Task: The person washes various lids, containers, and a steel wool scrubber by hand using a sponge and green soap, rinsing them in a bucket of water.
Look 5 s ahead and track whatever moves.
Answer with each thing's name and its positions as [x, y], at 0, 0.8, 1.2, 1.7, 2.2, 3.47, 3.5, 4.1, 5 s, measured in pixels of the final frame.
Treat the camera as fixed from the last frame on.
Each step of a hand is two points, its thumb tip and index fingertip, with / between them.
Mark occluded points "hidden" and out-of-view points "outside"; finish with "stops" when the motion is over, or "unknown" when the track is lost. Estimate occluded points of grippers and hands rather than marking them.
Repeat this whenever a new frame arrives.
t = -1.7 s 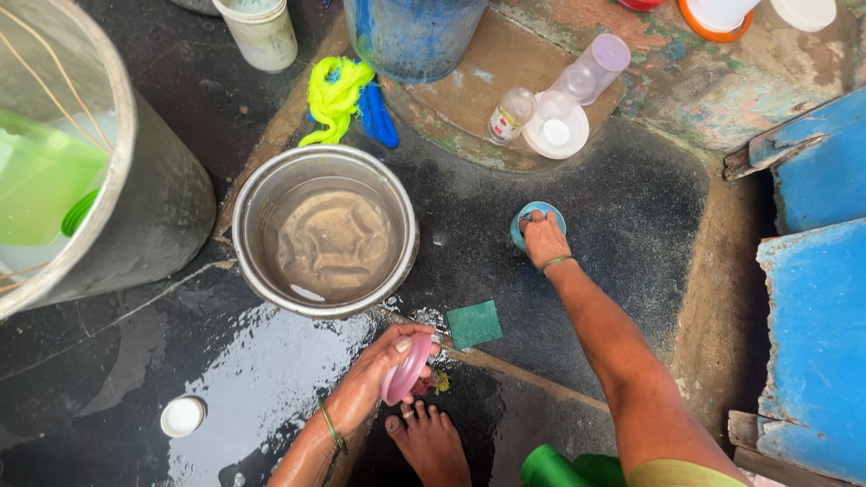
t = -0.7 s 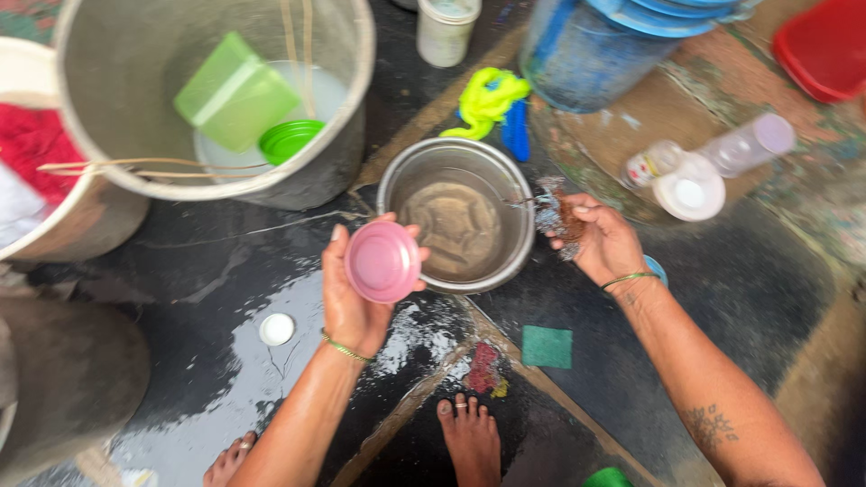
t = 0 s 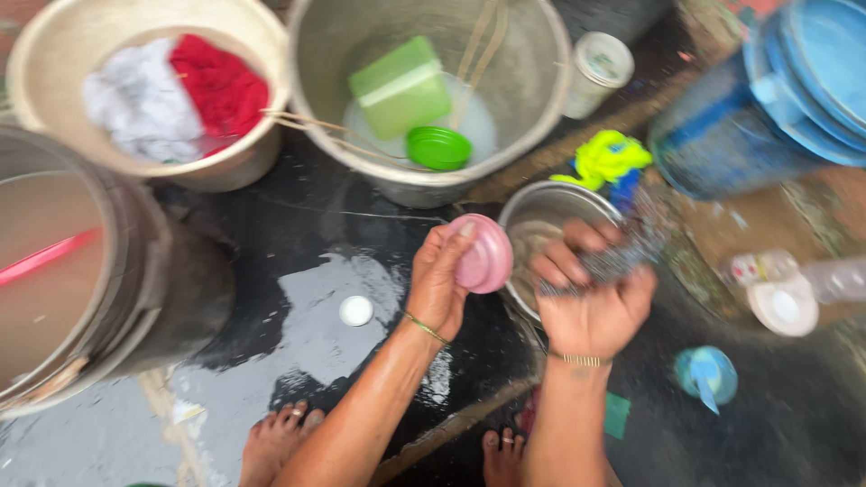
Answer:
pink round lid: [480, 253] [299, 234] [356, 249] [314, 249] [333, 269] [426, 287] [429, 292] [408, 346] [408, 346]
steel wool scrubber: [609, 257] [458, 280] [419, 297] [386, 294] [400, 305] [457, 325] [458, 328] [480, 302] [473, 297]
small yellow plastic scoop: hidden [107, 220] [107, 220] [107, 220] [107, 220] [278, 260] [295, 270] [443, 278] [448, 277]
left hand: [463, 230]/[469, 229] [310, 220]/[308, 201] [367, 222]/[370, 218] [291, 146]/[285, 124] [144, 261]/[100, 221] [296, 261]/[302, 253] [318, 271]/[324, 264] [448, 252]/[455, 278] [441, 256]/[466, 269]
right hand: [641, 274]/[616, 241] [475, 269]/[460, 253] [438, 260]/[412, 258] [404, 250]/[387, 233] [409, 269]/[406, 271] [460, 297]/[460, 297] [460, 301]/[460, 300] [493, 295]/[492, 283] [483, 292]/[480, 278]

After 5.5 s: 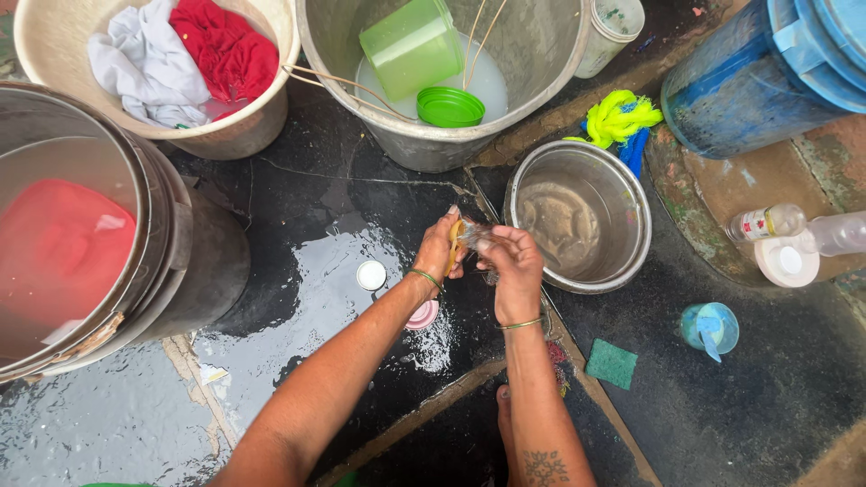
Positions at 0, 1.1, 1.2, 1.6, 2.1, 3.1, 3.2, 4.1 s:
steel wool scrubber: [480, 243] [454, 267] [453, 279] [450, 287] [454, 299] [459, 268] [454, 268] [461, 259]
small yellow plastic scoop: [455, 241] [438, 265] [437, 269] [429, 282] [434, 281] [432, 268] [429, 266] [440, 252]
left hand: [452, 206]/[468, 234] [432, 245]/[461, 236] [436, 251]/[466, 238] [442, 259]/[462, 239] [449, 266]/[479, 236] [444, 248]/[468, 216] [441, 246]/[464, 214] [445, 226]/[466, 201]
right hand: [487, 244]/[495, 233] [440, 266]/[456, 255] [445, 269]/[447, 261] [437, 279]/[453, 279] [455, 276]/[455, 268] [441, 266]/[461, 263] [441, 266]/[461, 263] [446, 256]/[464, 251]

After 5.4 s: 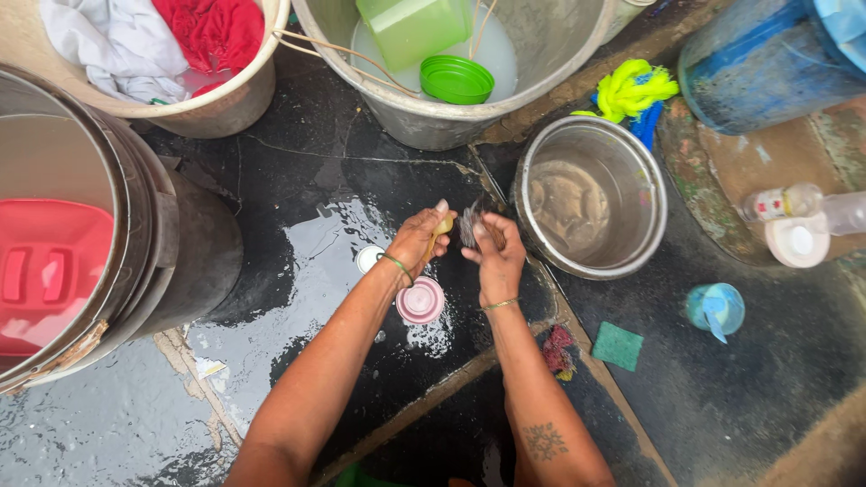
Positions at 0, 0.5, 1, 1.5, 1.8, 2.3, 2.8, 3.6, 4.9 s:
steel wool scrubber: [475, 226] [468, 224] [465, 234] [466, 240] [466, 235] [456, 235] [452, 233] [459, 231] [449, 226]
left hand: [447, 208]/[460, 215] [444, 204]/[450, 220] [436, 205]/[444, 222] [442, 207]/[444, 224] [440, 215]/[440, 226] [443, 219]/[439, 211] [425, 209]/[431, 230] [436, 210]/[438, 234] [418, 199]/[431, 224]
right hand: [478, 228]/[483, 220] [472, 217]/[470, 207] [470, 235]/[469, 225] [466, 239]/[469, 231] [468, 232]/[465, 219] [457, 230]/[454, 219] [453, 228]/[452, 221] [460, 224]/[458, 214] [450, 220]/[449, 212]

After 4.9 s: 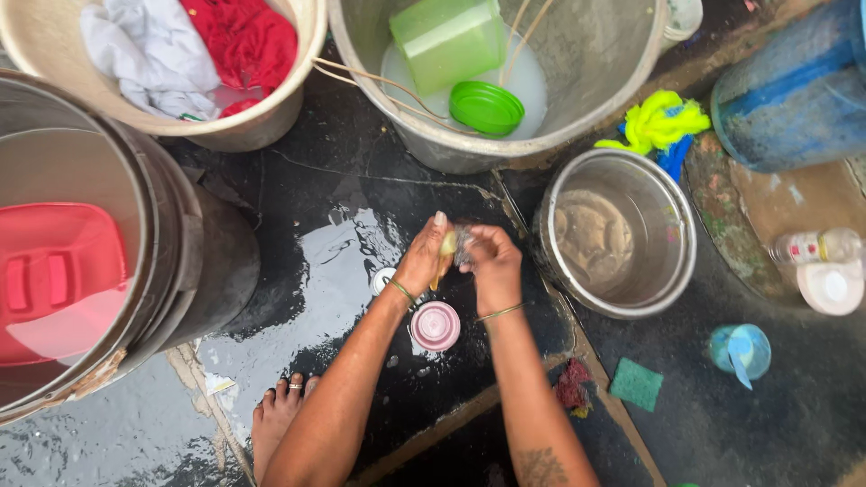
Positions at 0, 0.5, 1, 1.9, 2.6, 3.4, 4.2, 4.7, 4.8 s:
steel wool scrubber: [467, 246] [485, 255] [472, 254] [579, 255] [849, 401] [717, 393] [699, 379] [699, 383] [709, 389]
small yellow plastic scoop: [445, 249] [462, 244] [446, 237] [553, 240] [692, 340] [680, 369] [662, 362] [667, 366] [679, 376]
left hand: [438, 218]/[448, 242] [475, 216]/[471, 234] [446, 200]/[445, 232] [547, 208]/[552, 214] [694, 295]/[723, 328] [692, 343]/[679, 373] [674, 336]/[660, 364] [677, 334]/[660, 362] [693, 342]/[669, 375]
right hand: [468, 240]/[468, 231] [490, 241]/[492, 238] [453, 251]/[471, 228] [577, 246]/[584, 237] [854, 394]/[857, 380] [727, 395]/[728, 385] [705, 381]/[704, 375] [704, 377]/[704, 372] [718, 378]/[715, 374]

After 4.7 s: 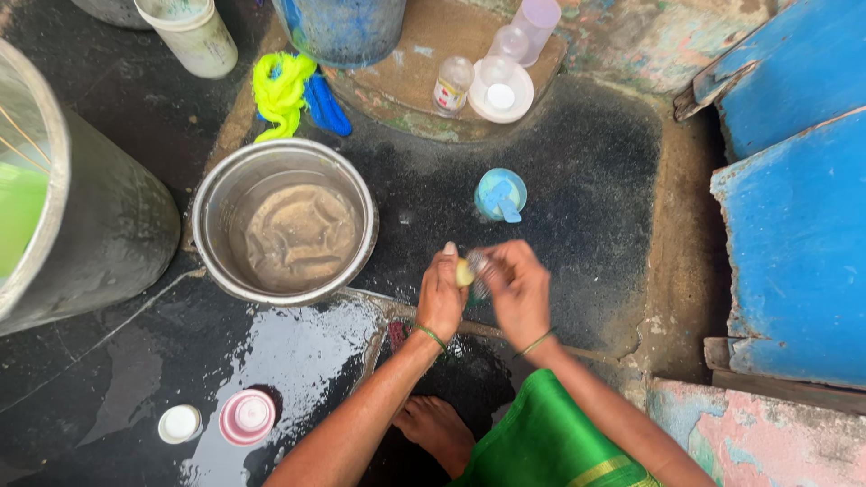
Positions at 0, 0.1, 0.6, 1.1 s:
steel wool scrubber: [483, 272] [496, 267] [480, 298] [457, 308]
small yellow plastic scoop: [464, 273] [470, 278] [464, 278] [428, 289]
left hand: [444, 247]/[463, 272] [449, 247]/[470, 280] [452, 246]/[445, 281] [407, 262]/[424, 279]
right hand: [482, 264]/[479, 259] [494, 253]/[491, 251] [470, 293]/[475, 276] [446, 310]/[443, 293]

